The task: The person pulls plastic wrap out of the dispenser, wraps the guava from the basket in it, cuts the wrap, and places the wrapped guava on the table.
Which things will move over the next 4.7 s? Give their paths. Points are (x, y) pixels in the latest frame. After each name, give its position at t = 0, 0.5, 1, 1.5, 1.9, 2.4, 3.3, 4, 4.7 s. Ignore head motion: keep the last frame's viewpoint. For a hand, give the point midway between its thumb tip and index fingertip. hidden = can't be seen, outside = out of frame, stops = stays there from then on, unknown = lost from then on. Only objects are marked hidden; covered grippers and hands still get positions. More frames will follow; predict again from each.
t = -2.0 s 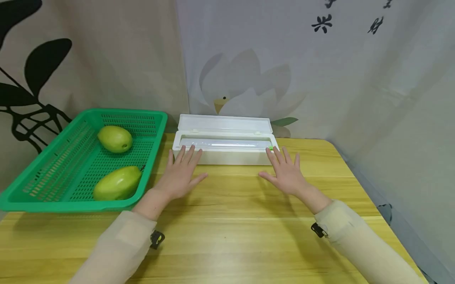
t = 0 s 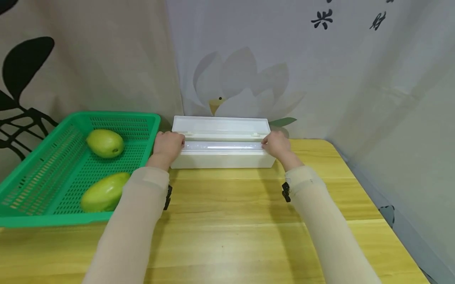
left hand: (179, 145) (174, 138) (183, 140) (181, 132) (180, 131) (178, 131) (176, 133) (176, 138) (176, 135)
right hand: (258, 145) (257, 146) (257, 145) (242, 140) (234, 145) (239, 144) (249, 137) (253, 140) (258, 139)

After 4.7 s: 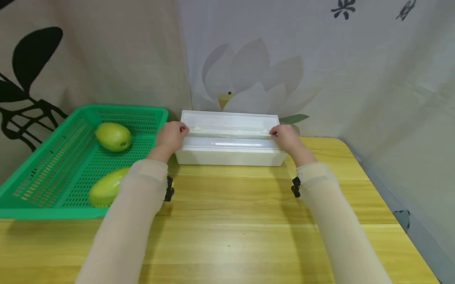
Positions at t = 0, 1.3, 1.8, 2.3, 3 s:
clear plastic wrap: (230, 137) (231, 129) (232, 126) (232, 118) (233, 106)
left hand: (184, 130) (177, 117) (174, 109) (171, 96) (165, 69)
right hand: (267, 136) (278, 120) (282, 112) (286, 101) (294, 79)

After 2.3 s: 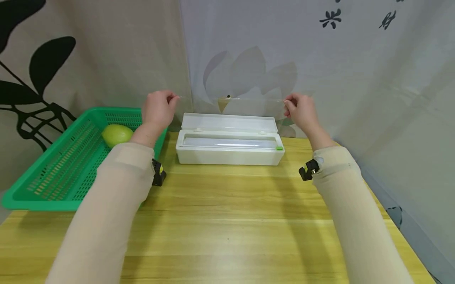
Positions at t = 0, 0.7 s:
clear plastic wrap: (230, 119) (230, 107)
left hand: (174, 99) (169, 74)
right hand: (280, 103) (286, 83)

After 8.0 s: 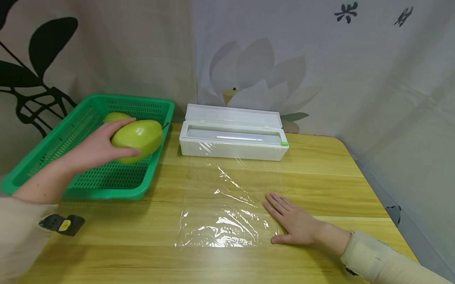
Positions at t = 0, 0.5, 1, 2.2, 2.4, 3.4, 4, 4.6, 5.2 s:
green guava with stem: (137, 140) (167, 143) (205, 155) (240, 189) stops
clear plastic wrap: (228, 197) (228, 197) (228, 197) (228, 197) (228, 197) (228, 197) (228, 197) (240, 207) (241, 192)
left hand: (135, 135) (164, 137) (201, 151) (235, 187) (234, 189) (213, 186) (182, 243) (179, 237) (180, 216)
right hand: (262, 220) (262, 221) (262, 221) (262, 220) (262, 220) (271, 229) (281, 243) (282, 237) (288, 223)

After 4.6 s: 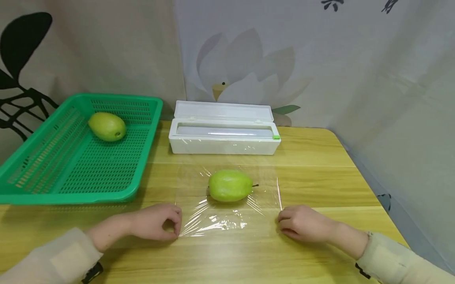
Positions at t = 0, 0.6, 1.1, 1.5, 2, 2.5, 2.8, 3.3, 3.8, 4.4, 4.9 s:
green guava with stem: (230, 185) (230, 185) (230, 185) (230, 185) (230, 185) (228, 179) (227, 179) (226, 178) (227, 172) (226, 166) (227, 164)
clear plastic wrap: (227, 201) (227, 185) (228, 178) (229, 173) (228, 171) (226, 169) (226, 169) (225, 168) (226, 164) (226, 160) (226, 159)
left hand: (172, 237) (172, 215) (175, 198) (176, 181) (178, 167) (220, 192) (218, 185) (219, 180) (219, 172) (215, 166) (214, 162)
right hand: (276, 231) (282, 217) (285, 198) (281, 184) (273, 174) (271, 173) (259, 167) (231, 182) (230, 174) (231, 167) (233, 164)

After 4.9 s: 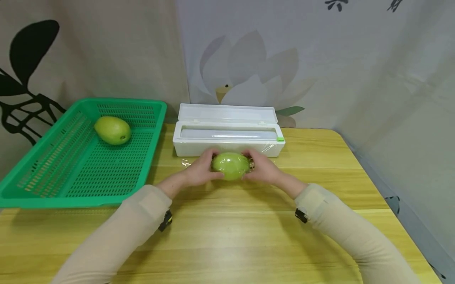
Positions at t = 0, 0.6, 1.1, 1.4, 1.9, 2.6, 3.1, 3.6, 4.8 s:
left hand: (218, 164) (217, 159) (217, 158) (217, 158) (216, 156) (215, 156) (215, 158) (215, 159) (209, 151)

